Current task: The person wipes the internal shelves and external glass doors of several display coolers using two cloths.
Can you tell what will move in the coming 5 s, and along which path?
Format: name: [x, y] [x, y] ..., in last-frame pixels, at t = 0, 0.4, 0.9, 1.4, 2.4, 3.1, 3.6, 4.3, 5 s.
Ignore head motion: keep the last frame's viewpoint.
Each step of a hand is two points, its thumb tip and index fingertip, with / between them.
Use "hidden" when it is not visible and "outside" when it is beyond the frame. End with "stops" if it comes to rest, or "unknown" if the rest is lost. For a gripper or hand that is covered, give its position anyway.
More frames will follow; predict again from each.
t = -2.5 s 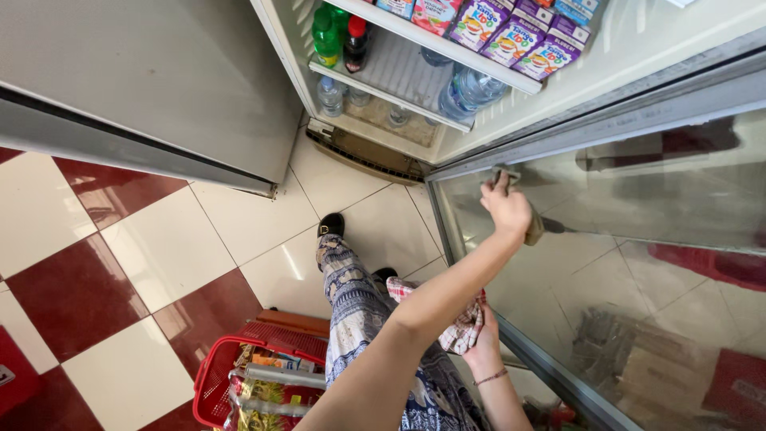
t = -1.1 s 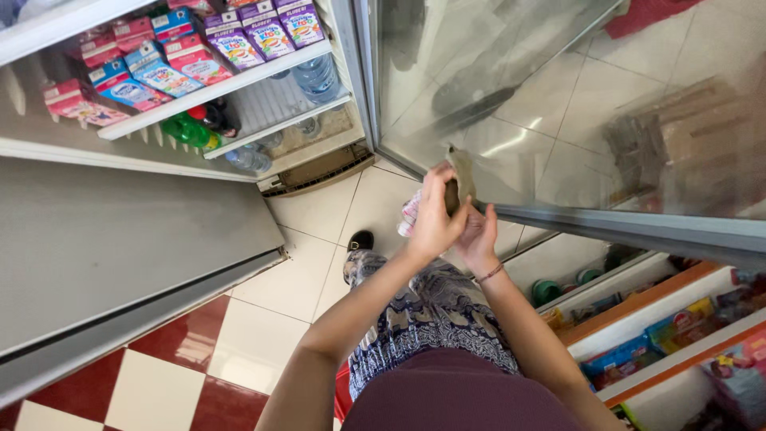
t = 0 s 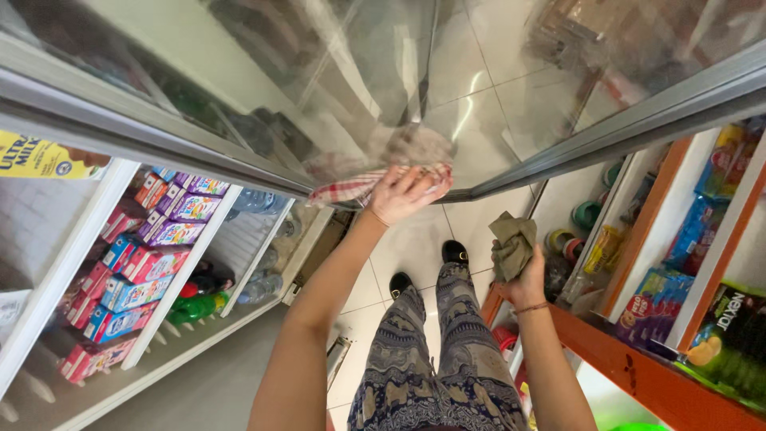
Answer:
olive green cloth: [512, 244] [480, 249] [502, 244] [530, 223] [508, 168] [487, 180] [443, 196] [473, 256] [536, 252]
red and white checked cloth: [373, 184] [469, 125] [496, 158] outside hidden hidden outside outside outside
left hand: [425, 183]/[435, 175] [510, 159]/[529, 164] [505, 180]/[548, 168] [717, 44]/outside unknown
right hand: [534, 238]/[506, 232] [503, 240]/[487, 233] [526, 236]/[508, 228] [560, 215]/[541, 191] [511, 180]/[552, 158] [483, 188]/[514, 170] [455, 201]/[482, 183] [483, 263]/[506, 251] [540, 256]/[565, 246]

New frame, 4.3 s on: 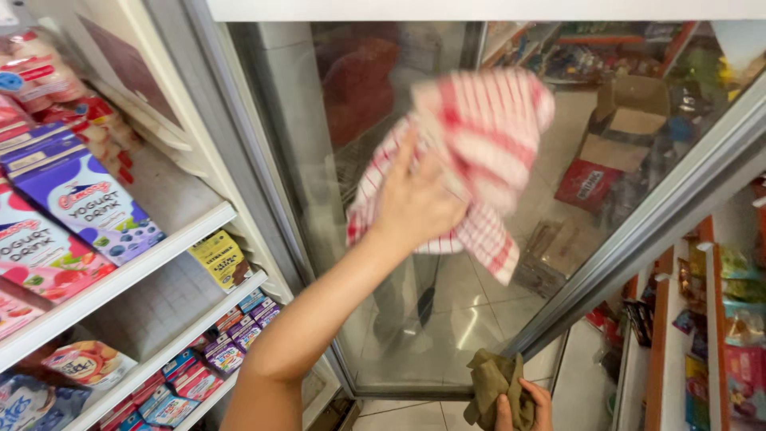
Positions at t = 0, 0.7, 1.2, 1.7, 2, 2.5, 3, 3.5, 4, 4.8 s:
olive green cloth: [497, 388] [550, 380] [555, 383] [537, 399] [528, 384] [505, 401] [480, 407] [466, 401] [443, 409] [460, 424]
red and white checked cloth: [461, 162] [582, 156] [475, 325] [508, 257] [405, 322] [364, 330] [384, 305] [385, 331] [391, 378] [437, 366]
left hand: [456, 200]/[448, 196] [592, 153]/[602, 130] [465, 333]/[477, 326] [488, 282]/[490, 269] [410, 313]/[409, 295] [392, 313]/[368, 306] [398, 292]/[395, 281] [389, 305]/[397, 296] [389, 347]/[396, 337] [434, 366]/[446, 364]
right hand: [505, 395]/[524, 383] [553, 384]/[571, 375] [561, 389]/[578, 379] [547, 399]/[557, 385] [534, 388]/[541, 372] [511, 404]/[516, 389] [483, 404]/[488, 390] [471, 396]/[477, 384] [446, 407]/[450, 398] [464, 422]/[470, 416]

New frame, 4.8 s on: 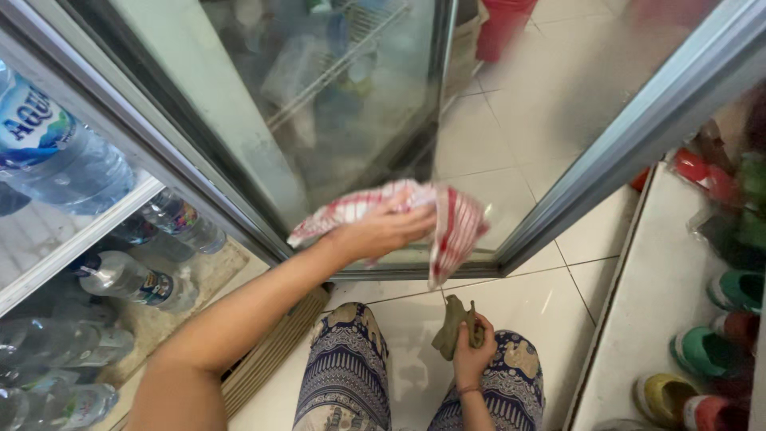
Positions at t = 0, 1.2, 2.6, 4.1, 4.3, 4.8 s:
red and white checked cloth: [407, 220] hidden [320, 189] hidden hidden hidden

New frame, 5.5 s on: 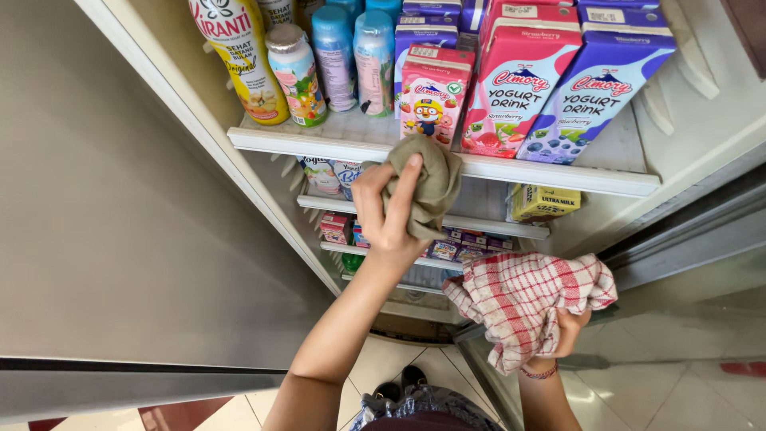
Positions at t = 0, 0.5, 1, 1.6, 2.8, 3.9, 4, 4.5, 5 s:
olive green cloth: [424, 184] [614, 221] [386, 196] [290, 201] [313, 184] [397, 184] [433, 192] [565, 213] [299, 169]
red and white checked cloth: [527, 302] [584, 319] [551, 290] [450, 245] [443, 218] [455, 246] [454, 260] [490, 295] [453, 275]
left hand: [435, 192]/[413, 162] [604, 235]/[650, 212] [390, 197]/[373, 168] [307, 204]/[264, 174] [303, 208]/[299, 166] [388, 197]/[398, 170] [427, 204]/[442, 180] [547, 228]/[587, 198] [312, 184]/[287, 151]
right hand: [561, 307]/[570, 284] [574, 324]/[597, 307] [581, 307]/[599, 276] [468, 242]/[522, 177] [449, 209]/[501, 163] [458, 249]/[541, 215] [461, 264]/[538, 231] [503, 281]/[541, 256] [453, 284]/[495, 252]

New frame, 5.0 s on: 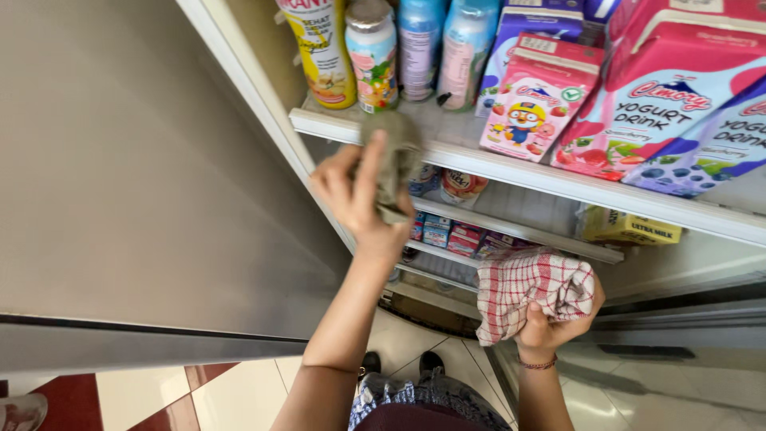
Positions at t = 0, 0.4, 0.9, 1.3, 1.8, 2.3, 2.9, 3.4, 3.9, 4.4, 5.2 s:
olive green cloth: [393, 162] [348, 165] [371, 205] [426, 222] [428, 225] [391, 210] [555, 239] [544, 227] [596, 234] [539, 233] [432, 236]
red and white checked cloth: [531, 290] [504, 301] [515, 299] [503, 268] [496, 268] [500, 266] [565, 298] [564, 292] [568, 301] [540, 292] [490, 304]
left hand: [402, 179]/[385, 141] [353, 178]/[338, 144] [373, 225]/[362, 195] [419, 240]/[422, 210] [414, 239]/[412, 207] [403, 227]/[385, 194] [541, 254]/[563, 221] [532, 235]/[554, 218] [574, 239]/[597, 220] [514, 239]/[534, 214] [423, 240]/[410, 220]
right hand: [534, 301]/[584, 271] [508, 312]/[550, 275] [518, 303]/[551, 278] [510, 267]/[545, 230] [501, 266]/[544, 230] [508, 265]/[549, 224] [577, 298]/[624, 268] [571, 292]/[608, 263] [575, 301]/[601, 272] [545, 292]/[574, 260] [495, 299]/[514, 259]

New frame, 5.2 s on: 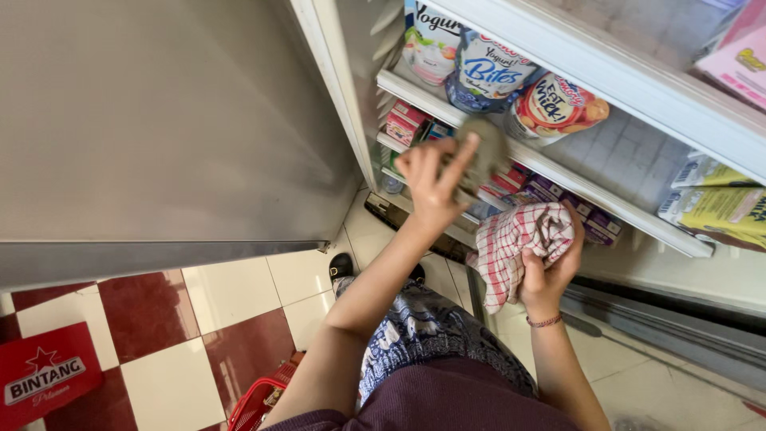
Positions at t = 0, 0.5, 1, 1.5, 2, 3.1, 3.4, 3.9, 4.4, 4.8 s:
olive green cloth: [479, 153] [317, 58] [324, 78] [306, 78] outside [399, 148] [412, 160] [523, 210] [554, 256] [558, 273]
red and white checked cloth: [521, 249] [468, 243] [443, 227] [427, 233] [411, 229] [417, 221] [391, 231] outside [616, 55] outside
left hand: [463, 156]/[457, 125] [300, 52]/[300, 17] [329, 84]/[312, 49] [313, 69]/[270, 42] outside [369, 180]/[363, 113] [333, 294]/[368, 236] outside [582, 41]/outside outside
right hand: [530, 246]/[568, 204] [476, 240]/[508, 200] [450, 226]/[479, 190] [434, 229]/[465, 195] [420, 224]/[442, 193] [436, 180]/[434, 161] [427, 223]/[416, 193] [586, 262]/[579, 230] [624, 274]/[607, 255] [640, 285]/[638, 236]

